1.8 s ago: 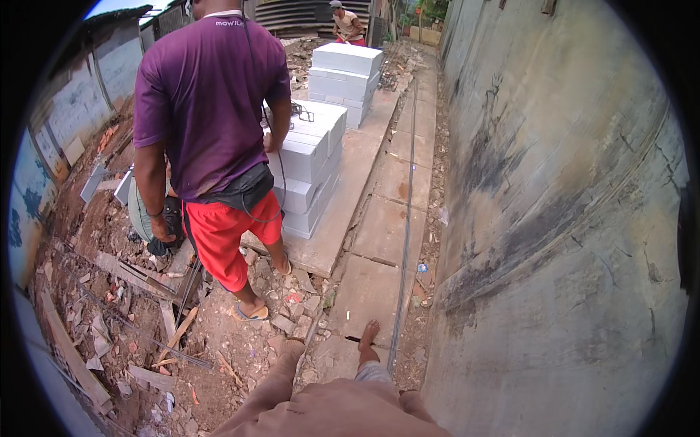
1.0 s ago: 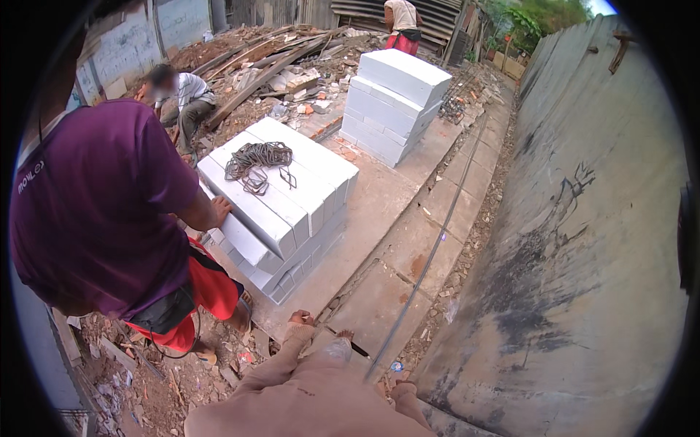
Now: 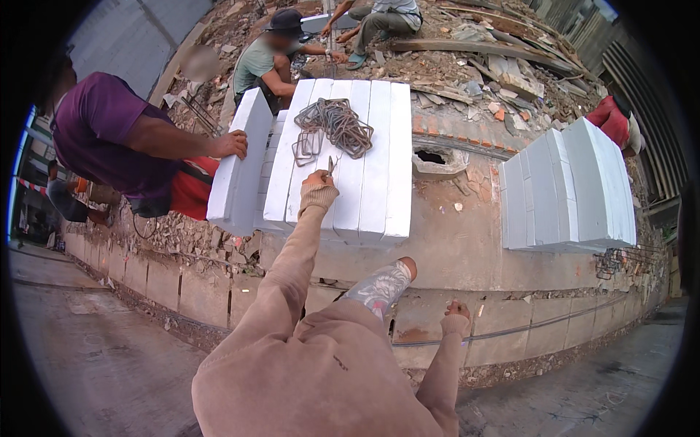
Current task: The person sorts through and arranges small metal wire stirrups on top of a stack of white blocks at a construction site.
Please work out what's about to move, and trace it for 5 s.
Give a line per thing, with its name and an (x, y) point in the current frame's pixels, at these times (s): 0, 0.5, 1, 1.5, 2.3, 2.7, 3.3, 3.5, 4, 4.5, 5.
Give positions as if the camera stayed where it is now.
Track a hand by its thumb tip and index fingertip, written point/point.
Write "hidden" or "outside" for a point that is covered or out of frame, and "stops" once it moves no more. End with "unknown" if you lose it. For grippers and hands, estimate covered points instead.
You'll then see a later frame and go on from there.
single rectangular wire stirrup: (330, 168) (359, 184) (372, 177) (383, 166) (381, 177) (347, 189) (341, 168) (339, 174) (339, 172) (347, 150) (347, 150)
left hand: (331, 180)/(325, 177) (360, 187)/(360, 189) (375, 186)/(376, 189) (390, 177)/(383, 182) (396, 183)/(391, 188) (358, 191)/(357, 196) (373, 156)/(343, 166) (371, 162)/(345, 170) (374, 155)/(337, 175) (287, 79)/(251, 92) (374, 146)/(343, 174)
right hand: (451, 301)/(449, 304) (379, 190)/(380, 195) (381, 171)/(383, 183) (385, 171)/(385, 178) (389, 167)/(384, 170) (413, 164)/(412, 169) (450, 152)/(446, 159) (473, 132)/(467, 137) (478, 115)/(477, 107) (467, 149)/(468, 150) (483, 164)/(480, 160)

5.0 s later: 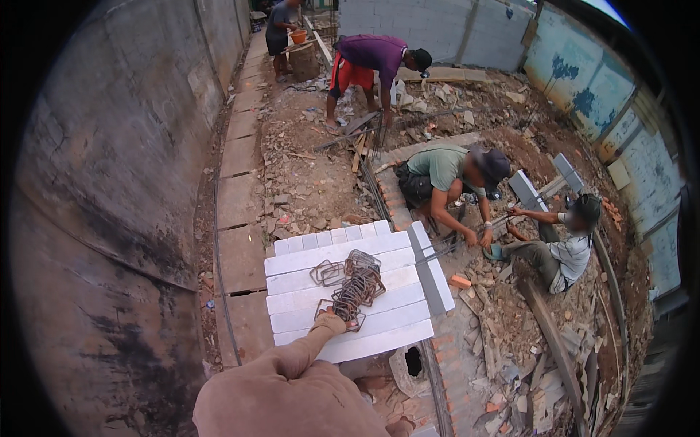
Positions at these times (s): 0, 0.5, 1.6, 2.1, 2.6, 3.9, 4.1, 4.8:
small bunch of wire stirrups: hidden hidden hidden hidden (347, 322) (354, 339) (348, 336) (313, 334)
left hand: (355, 326)/(328, 307) (335, 323)/(331, 308) (355, 326)/(346, 311) (357, 328)/(350, 314) (345, 329)/(343, 313) (346, 344)/(352, 342) (344, 347)/(349, 346) (313, 337)/(319, 341)
right hand: (392, 416)/(399, 412) (386, 416)/(391, 411) (384, 417)/(390, 410) (388, 408)/(393, 403) (372, 355)/(372, 355) (359, 328)/(353, 327) (354, 322)/(349, 328) (330, 319)/(326, 337)

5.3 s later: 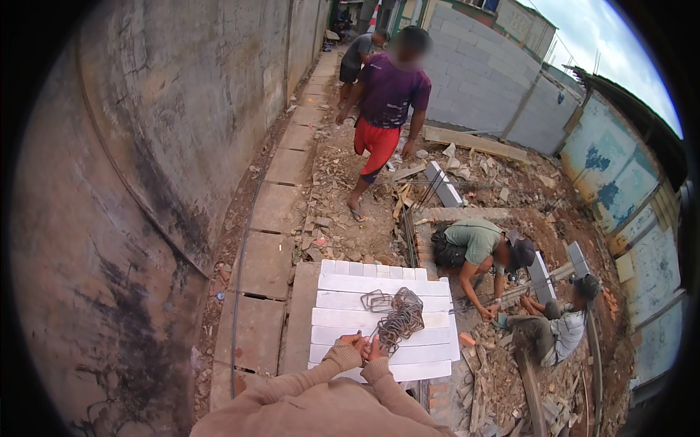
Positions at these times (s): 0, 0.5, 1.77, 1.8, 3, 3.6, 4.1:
small bunch of wire stirrups: (364, 346) (378, 344) hidden hidden (403, 359) (402, 362) (405, 365)
left hand: (370, 340)/(371, 347) (384, 337)/(384, 337) (412, 342)/(402, 349) (409, 342)/(399, 350) (381, 344)/(368, 329) (379, 347)/(370, 337) (384, 365)/(372, 354)
right hand: (380, 335)/(371, 345) (391, 335)/(388, 336) (394, 346)/(396, 343) (393, 348)/(395, 345) (397, 357)/(406, 360) (394, 362)/(404, 361) (397, 366)/(407, 365)

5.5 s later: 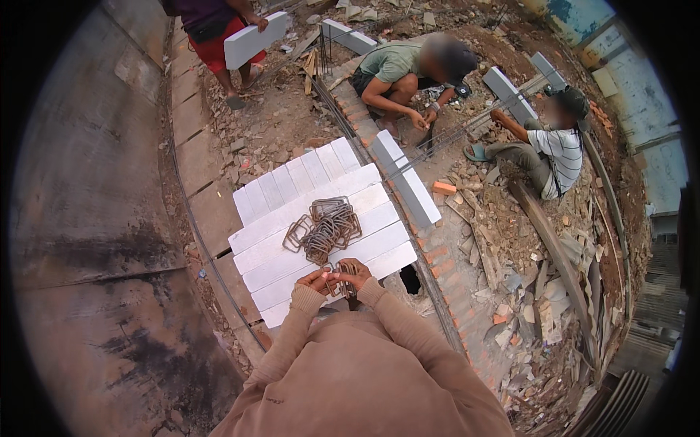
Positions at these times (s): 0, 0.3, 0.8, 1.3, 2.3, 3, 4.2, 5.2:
small bunch of wire stirrups: (343, 277) (342, 279) (355, 278) (375, 279) (353, 268) (342, 271) (342, 268) (355, 268)
left hand: (325, 273)/(330, 269) (327, 265)/(336, 269) (333, 262)/(336, 267) (331, 253)/(317, 251) (329, 258)/(328, 262) (340, 262)/(340, 264) (337, 262)/(338, 264) (323, 256)/(327, 267)
right hand: (337, 273)/(339, 263) (331, 276)/(335, 265) (350, 271)/(351, 260) (366, 272)/(371, 265) (340, 265)/(345, 261) (343, 259)/(349, 252) stops

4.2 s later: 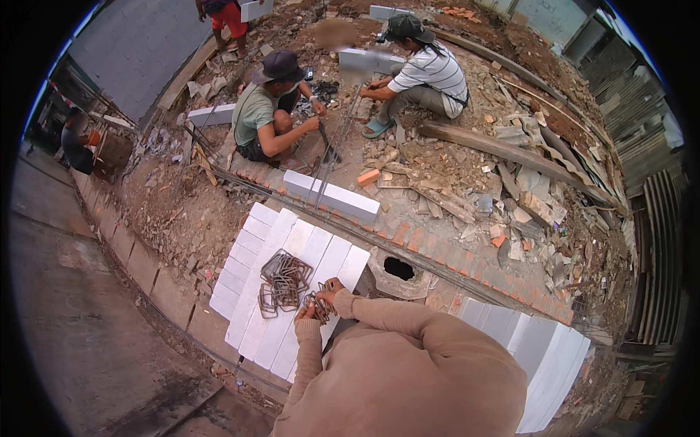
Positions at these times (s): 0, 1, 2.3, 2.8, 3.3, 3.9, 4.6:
small bunch of wire stirrups: (323, 304) (329, 297) (316, 298) (334, 295) (316, 295) (326, 293) (331, 299)
left hand: (312, 302)/(315, 303) (296, 304)/(306, 311) (299, 309)/(308, 318) (292, 309)/(302, 317) (285, 307)/(297, 313) (310, 306)/(312, 308) (313, 314)/(308, 304)
right hand: (317, 294)/(325, 287) (317, 299)/(319, 288) (313, 309)/(306, 285) (323, 285)/(328, 277) (310, 303)/(313, 278) (315, 293)/(324, 278) (316, 293)/(330, 282)

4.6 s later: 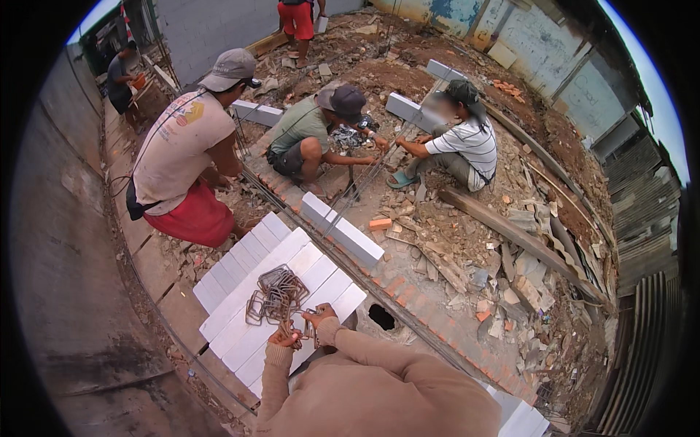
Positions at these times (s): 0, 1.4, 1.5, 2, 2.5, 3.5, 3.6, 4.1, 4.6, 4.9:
left hand: (295, 333)/(292, 323) (297, 325)/(292, 316) (302, 326)/(296, 316) (292, 329)/(291, 330) (273, 324)/(274, 327) (297, 330)/(298, 328) (300, 331)/(300, 328) (298, 327)/(298, 325) (292, 328)/(291, 327) (293, 331)/(289, 325)
right hand: (302, 315)/(317, 309) (315, 304)/(321, 303) (311, 308)/(316, 308) (312, 313)/(314, 316) (318, 309)/(319, 313) (306, 321)/(307, 324) (306, 318)/(307, 322) (302, 321)/(308, 309) (306, 312)/(309, 309) (303, 312)/(312, 316)

